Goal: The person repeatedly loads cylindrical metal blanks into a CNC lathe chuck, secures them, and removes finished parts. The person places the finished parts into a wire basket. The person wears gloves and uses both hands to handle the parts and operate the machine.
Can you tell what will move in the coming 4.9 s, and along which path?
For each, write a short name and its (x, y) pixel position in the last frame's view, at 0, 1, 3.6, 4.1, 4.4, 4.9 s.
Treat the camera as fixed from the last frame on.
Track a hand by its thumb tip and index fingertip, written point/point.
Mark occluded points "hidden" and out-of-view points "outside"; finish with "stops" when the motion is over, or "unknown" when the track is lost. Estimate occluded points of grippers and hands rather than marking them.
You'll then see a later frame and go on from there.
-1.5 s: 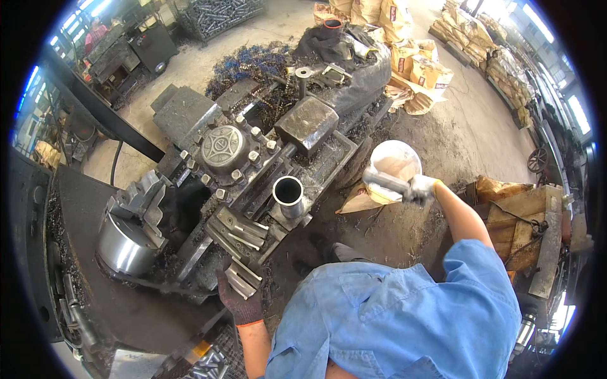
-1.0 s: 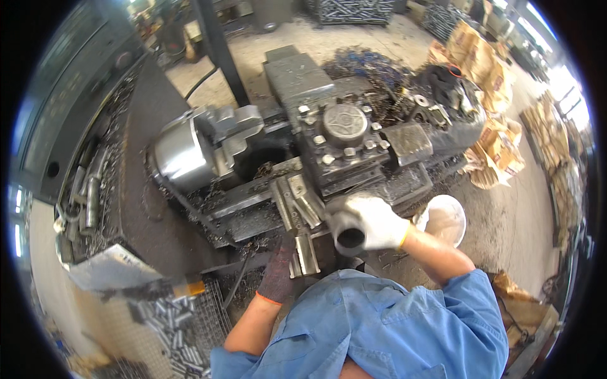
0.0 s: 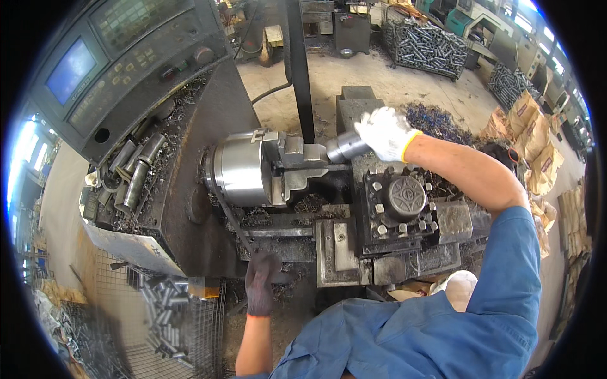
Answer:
steel tube: (345, 148) (330, 164) hidden hidden hidden hidden
left hand: (266, 264)/(264, 251) (200, 301)/(197, 299) outside outside outside outside
right hand: (377, 150)/(362, 127) (364, 158)/(359, 129) outside (188, 340)/(190, 337) (189, 329)/(192, 327) (184, 335)/(187, 331)

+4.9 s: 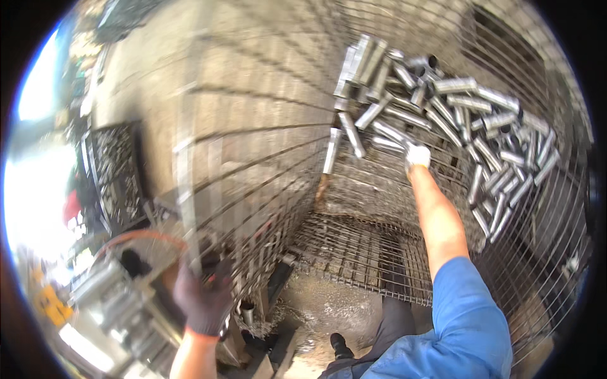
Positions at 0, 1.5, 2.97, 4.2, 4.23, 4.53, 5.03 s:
steel tube: (393, 133) outside outside stops
steel tube: (390, 145) outside outside stops
left hand: (216, 260)/(206, 245) outside outside outside outside outside outside
right hand: (401, 141)/(409, 149) outside (191, 365)/(190, 362) outside outside outside outside

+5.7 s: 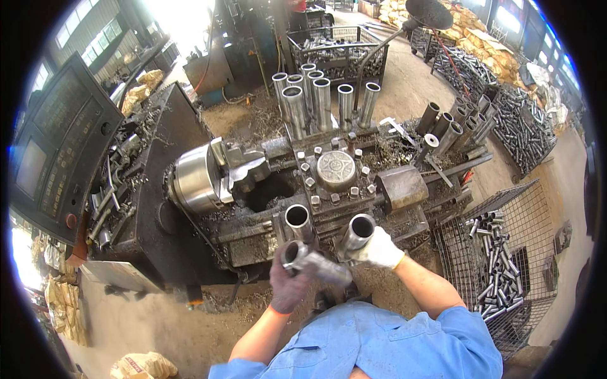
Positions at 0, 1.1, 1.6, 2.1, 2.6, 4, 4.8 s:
steel tube: (316, 264) (258, 249) (288, 152) (283, 161) (277, 160) (274, 156) hidden
steel tube: (357, 235) (357, 235) (357, 235) (357, 235) (357, 235) (357, 235) outside
metal half-sleeve: (305, 272) (257, 260) (294, 155) (287, 167) hidden hidden hidden
metal half-sleeve: hidden (267, 247) (291, 148) (286, 158) hidden hidden hidden
left hand: (313, 263)/(295, 242) (222, 251)/(245, 232) (251, 255)/(249, 248) (227, 309)/(228, 307) (187, 317)/(200, 318) (260, 274)/(248, 261) outside
right hand: (345, 256)/(347, 232) (273, 287)/(273, 260) (316, 143)/(301, 133) (301, 169)/(293, 154) (284, 169)/(278, 156) (408, 232)/(405, 221) (309, 376)/(290, 369)

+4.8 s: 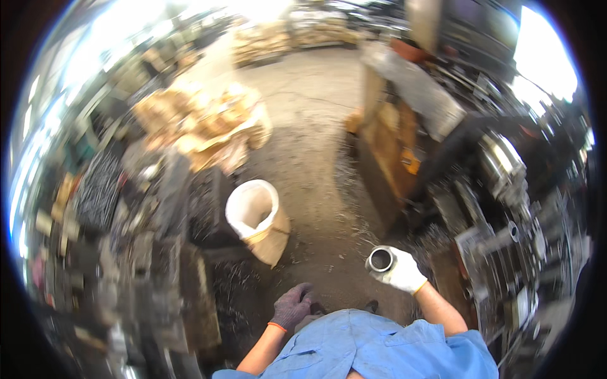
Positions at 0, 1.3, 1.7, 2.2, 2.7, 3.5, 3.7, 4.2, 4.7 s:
steel tube: hidden (116, 325) (116, 325) (118, 329) (119, 318) (170, 344) (208, 303) hidden hidden
steel tube: (380, 262) (145, 297) (145, 297) (145, 297) (145, 297) (145, 297) (145, 297) (145, 297) (178, 367)
metal half-sleeve: hidden hidden hidden hidden (127, 307) (189, 342) (198, 357) (185, 355) (191, 370)
metal half-sleeve: hidden hidden hidden hidden (121, 307) (176, 333) stops
left hand: (312, 295)/(308, 285) outside (133, 369)/(113, 369) (125, 363)/(111, 366) (122, 360)/(111, 368) (175, 341)/(174, 339) (184, 360)/(186, 350) (170, 359)/(174, 345) (171, 366)/(179, 358)
right hand: (372, 274)/(374, 255) (115, 275)/(113, 276) (125, 309)/(129, 306) (136, 324)/(133, 320) (123, 295)/(119, 294) (207, 337)/(209, 333) (239, 281)/(239, 282) (185, 261)/(179, 248) (189, 334)/(181, 327)

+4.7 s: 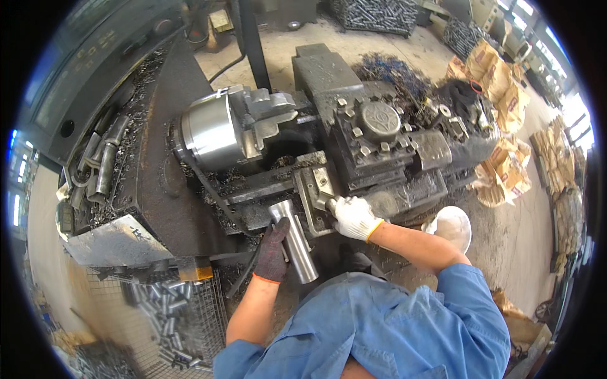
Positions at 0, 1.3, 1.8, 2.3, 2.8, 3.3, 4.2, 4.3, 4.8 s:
steel tube: (294, 242) (303, 109) (301, 107) (301, 107) hidden hidden hidden hidden hidden
left hand: (282, 218)/(294, 219) (197, 292)/(206, 291) (186, 256)/(157, 249) (167, 86)/(139, 67) outside (475, 356)/(477, 348) outside stops
right hand: (332, 222)/(337, 207) (315, 121)/(308, 108) (389, 116)/(378, 100) (392, 198)/(379, 186) (299, 303)/(291, 303) outside/(316, 377) outside outside unknown

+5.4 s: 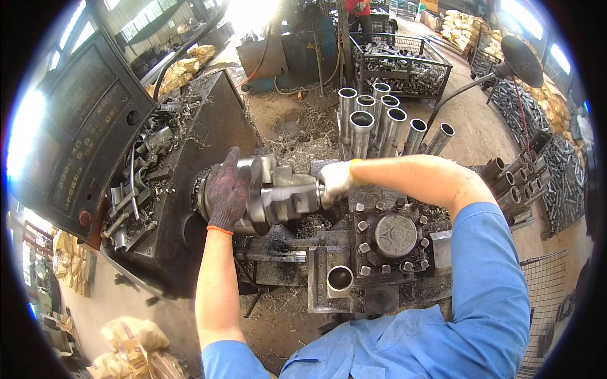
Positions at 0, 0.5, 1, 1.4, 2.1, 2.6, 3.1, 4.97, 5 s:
steel tube: (321, 189) (325, 192) (350, 182) (320, 305) (396, 298) stops
steel tube: (340, 282) (340, 282) (340, 282) (340, 282) (340, 282) (288, 284) (289, 244) (328, 192) (328, 192)
metal half-sleeve: hidden hidden (356, 187) (317, 305) (307, 291) (280, 291) (285, 251) hidden hidden
metal half-sleeve: hidden hidden (355, 176) (331, 286) (333, 305) (328, 295) (299, 242) hidden hidden
left hand: (247, 169)/(234, 152) (257, 177)/(236, 155) (260, 174)/(236, 153) (291, 286)/(287, 253) (319, 294)/(313, 276) (256, 263)/(284, 257) (250, 269)/(270, 226) (122, 200)/(102, 183) (121, 196)/(101, 180)
right hand: (329, 206)/(324, 193) (338, 206)/(325, 180) (374, 194)/(369, 170) (331, 325)/(329, 303) (369, 314)/(376, 293) (329, 312)/(337, 302) (298, 287)/(315, 248) (460, 261)/(461, 245) (460, 267)/(461, 250)

